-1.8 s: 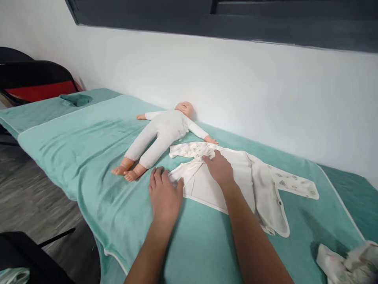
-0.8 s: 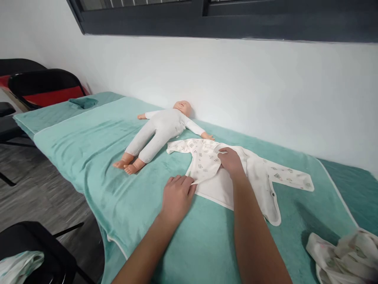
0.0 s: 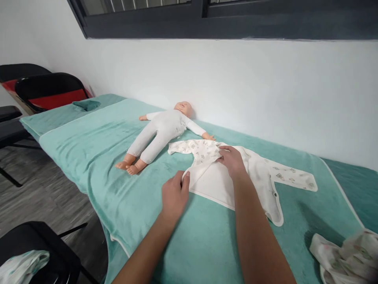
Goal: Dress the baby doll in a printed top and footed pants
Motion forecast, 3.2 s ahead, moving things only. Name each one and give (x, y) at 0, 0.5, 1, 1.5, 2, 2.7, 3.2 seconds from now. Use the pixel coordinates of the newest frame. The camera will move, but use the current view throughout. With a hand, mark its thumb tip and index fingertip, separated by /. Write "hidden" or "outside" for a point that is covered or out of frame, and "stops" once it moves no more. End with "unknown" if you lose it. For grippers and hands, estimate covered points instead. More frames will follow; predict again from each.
left hand: (187, 174)/(187, 181) (169, 172)/(168, 162) (175, 146)/(176, 142) (172, 150)/(177, 144) (190, 167)/(192, 161) (184, 154)/(184, 154) (180, 151)/(179, 148)
right hand: (218, 150)/(220, 147) (209, 146)/(208, 142) (202, 153)/(200, 147) (208, 151)/(206, 145) (216, 153)/(227, 148) (207, 156)/(208, 146) (196, 152)/(198, 146)

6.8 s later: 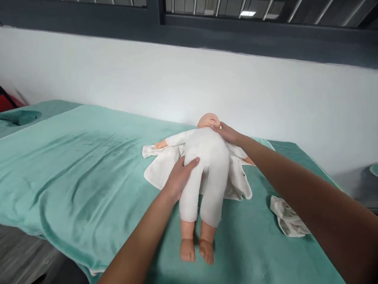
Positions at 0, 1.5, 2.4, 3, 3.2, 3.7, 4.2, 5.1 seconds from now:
baby doll: (206, 156) (222, 158) (217, 161) (217, 159) (211, 157) (203, 163) stops
printed baby top: (204, 175) (196, 171) (193, 168) (191, 168) (185, 170) (196, 162) stops
left hand: (200, 157)/(199, 157) (167, 148)/(169, 150) (171, 147)/(169, 148) (187, 140)/(186, 145) (193, 134)/(192, 138) (209, 139)/(209, 143) (150, 156)/(151, 145) (138, 157)/(143, 144)

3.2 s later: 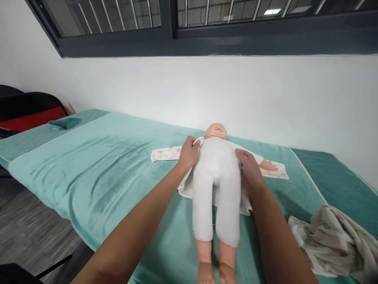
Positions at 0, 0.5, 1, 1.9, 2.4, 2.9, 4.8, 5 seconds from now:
baby doll: (217, 164) (208, 170) (205, 170) (205, 170) (205, 170) (205, 170) (204, 187) (206, 178)
printed baby top: (190, 175) (201, 168) (202, 166) (202, 166) (202, 166) (203, 165) (232, 170) (231, 167)
left hand: (198, 140)/(197, 144) (212, 145)/(212, 149) (157, 159)/(159, 149) (147, 159)/(153, 148) (157, 163)/(164, 154) (156, 162)/(162, 153) (228, 155)/(231, 150) (228, 151)/(231, 145)
right hand: (235, 148)/(238, 149) (219, 154)/(225, 149) (220, 153)/(225, 150) (255, 153)/(254, 154) unknown

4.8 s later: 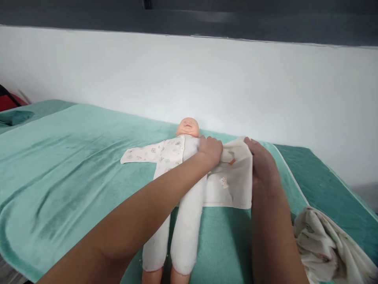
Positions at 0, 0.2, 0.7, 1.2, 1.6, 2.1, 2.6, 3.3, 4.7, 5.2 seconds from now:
baby doll: (188, 189) (191, 180) (184, 178) stops
printed baby top: (216, 175) (214, 174) (186, 164) (192, 161) (180, 173) (186, 166) (187, 168) (190, 164) stops
left hand: (213, 154)/(217, 148) (213, 150)/(216, 143) (186, 134)/(191, 133) (191, 143)/(193, 137) (157, 173)/(163, 162) (162, 196)/(164, 177) (146, 196)/(152, 184) (149, 183)/(153, 176) (140, 152)/(148, 147) (128, 150)/(135, 140)
right hand: (244, 136)/(244, 144) (215, 144)/(216, 136) (189, 171)/(193, 170) (182, 190)/(183, 195) (197, 184)/(204, 181) (204, 206)/(206, 191) (216, 217)/(217, 206) (227, 202)/(229, 195) (250, 176)/(252, 169) (254, 171)/(258, 162)

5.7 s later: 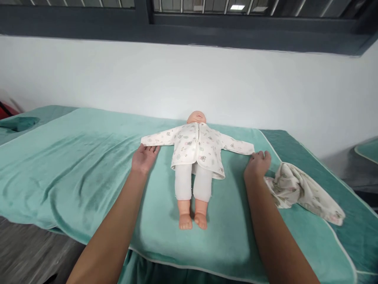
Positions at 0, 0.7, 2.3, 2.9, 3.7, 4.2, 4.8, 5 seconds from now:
printed footed pants: (299, 190) (289, 186) (139, 196) (176, 174) (176, 183) (189, 201) (190, 191) (179, 191)
left hand: (143, 143)/(148, 136) (175, 173)/(176, 166) unknown
right hand: (251, 152)/(260, 145) (311, 205)/(307, 193) unknown

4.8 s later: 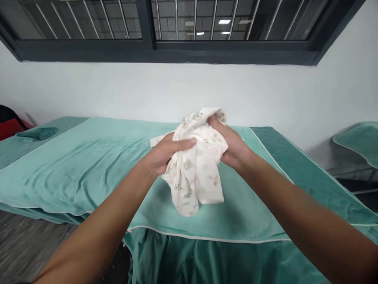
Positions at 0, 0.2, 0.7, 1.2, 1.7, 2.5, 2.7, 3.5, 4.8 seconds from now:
printed footed pants: (195, 159) (188, 159) (191, 155) (190, 163) (193, 170) (195, 205) (195, 204) (195, 188) (193, 170)
left hand: (196, 141)/(202, 136) (190, 123)/(200, 125) (190, 128)/(197, 125) (194, 140)/(194, 159) (202, 155)/(200, 158) (205, 188)/(207, 189) (207, 187)/(209, 188) (201, 169)/(202, 169) (195, 157)/(192, 157)
right hand: (208, 112)/(194, 124) (192, 148)/(184, 152) (208, 116)/(188, 130) (207, 133)/(195, 136) (203, 151)/(191, 150) (206, 185)/(203, 188) (209, 185)/(204, 186) (212, 169)/(216, 168) (195, 154)/(193, 152)

